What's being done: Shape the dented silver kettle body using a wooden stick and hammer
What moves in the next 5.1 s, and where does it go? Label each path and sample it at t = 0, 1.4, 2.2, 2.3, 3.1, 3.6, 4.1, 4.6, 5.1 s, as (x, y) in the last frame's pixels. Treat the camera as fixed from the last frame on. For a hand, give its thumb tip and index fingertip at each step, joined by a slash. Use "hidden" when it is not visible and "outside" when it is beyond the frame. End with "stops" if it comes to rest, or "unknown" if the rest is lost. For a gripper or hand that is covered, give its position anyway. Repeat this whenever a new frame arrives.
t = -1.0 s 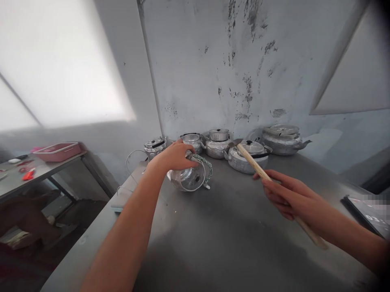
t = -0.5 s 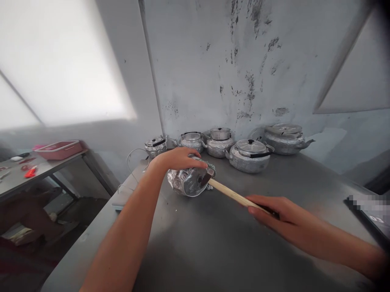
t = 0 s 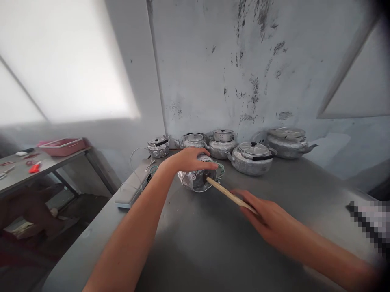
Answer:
wooden-handled hammer: (235, 200) (221, 194) (220, 189) (218, 193) stops
right hand: (241, 210)/(228, 194) (222, 198)/(208, 183) (222, 197)/(214, 192) (222, 198)/(214, 193) (221, 198)/(212, 192) (221, 197)/(214, 192) (221, 197)/(213, 192) (221, 197)/(216, 195) (221, 198)/(217, 197)

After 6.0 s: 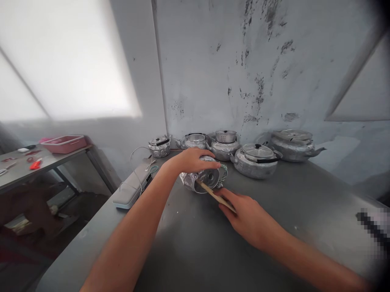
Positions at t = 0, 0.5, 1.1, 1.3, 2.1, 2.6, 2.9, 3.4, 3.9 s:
dented silver kettle: (202, 176) (202, 176) (202, 176) (201, 176) (202, 177) (202, 176) (202, 175) (200, 176) (192, 177)
wooden-handled hammer: (219, 199) (223, 194) (223, 195) (224, 195) (223, 196) (227, 194) (228, 191) (227, 196) (253, 207)
left hand: (222, 166)/(216, 159) (222, 166)/(216, 159) (222, 165)/(216, 159) (222, 165)/(216, 159) (222, 165)/(216, 159) (223, 165)/(217, 159) (223, 165)/(217, 159) (219, 164)/(214, 158) (195, 175)/(204, 152)
right hand: (223, 204)/(214, 198) (226, 199)/(221, 197) (225, 200)/(219, 197) (226, 200)/(220, 196) (226, 201)/(216, 194) (228, 198)/(221, 196) (230, 196)/(224, 194) (231, 201)/(224, 197) (254, 186)/(253, 184)

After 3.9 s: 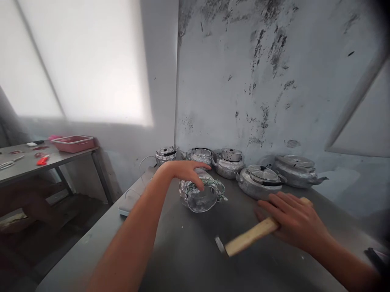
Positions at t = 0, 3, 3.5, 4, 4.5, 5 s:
dented silver kettle: (200, 192) (194, 180) (194, 183) (200, 190) (206, 201) (202, 200)
wooden-handled hammer: (259, 230) (276, 224) (278, 228) (276, 208) (252, 217) hidden
left hand: (205, 191)/(213, 169) (188, 160)/(185, 172) (187, 166)/(188, 168) (208, 183)/(199, 169) (230, 186)/(211, 179) (225, 185)/(219, 181)
right hand: (260, 208)/(259, 206) (294, 226)/(307, 221) (295, 228)/(314, 227) (297, 217)/(324, 223) (267, 222)/(288, 230) unknown

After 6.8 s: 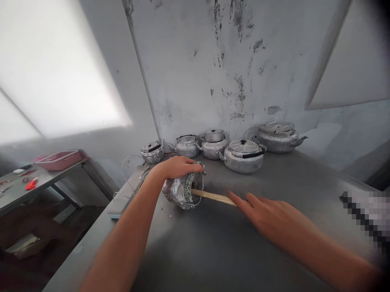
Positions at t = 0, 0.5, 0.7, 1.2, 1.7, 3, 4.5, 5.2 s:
wooden-handled hammer: (219, 198) (221, 202) (220, 203) (218, 207) (222, 202) (221, 202) (222, 197) (223, 196)
left hand: (202, 169)/(199, 170) (202, 174)/(198, 168) (200, 175)/(197, 168) (200, 176)/(198, 167) (205, 168)/(200, 171) stops
right hand: (261, 210)/(233, 196) (239, 209)/(242, 208) (234, 210)/(245, 216) (231, 214)/(242, 220) (234, 209)/(246, 214) (233, 209)/(247, 213) (236, 204)/(251, 208) (236, 204)/(250, 207)

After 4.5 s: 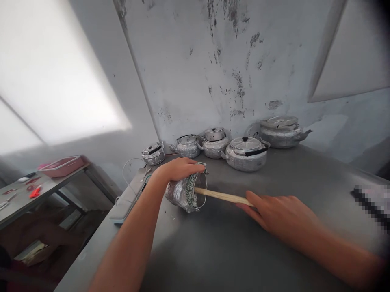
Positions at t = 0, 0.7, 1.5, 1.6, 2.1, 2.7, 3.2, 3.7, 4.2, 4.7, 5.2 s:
right hand: (241, 204)/(257, 207) (241, 204)/(256, 206) (243, 204)/(258, 207) (244, 203)/(258, 206) (242, 203)/(258, 207) (240, 203)/(257, 207) (241, 203)/(258, 206) (243, 202)/(250, 198) (240, 197)/(246, 200) (234, 202)/(247, 204) (234, 202)/(248, 206)

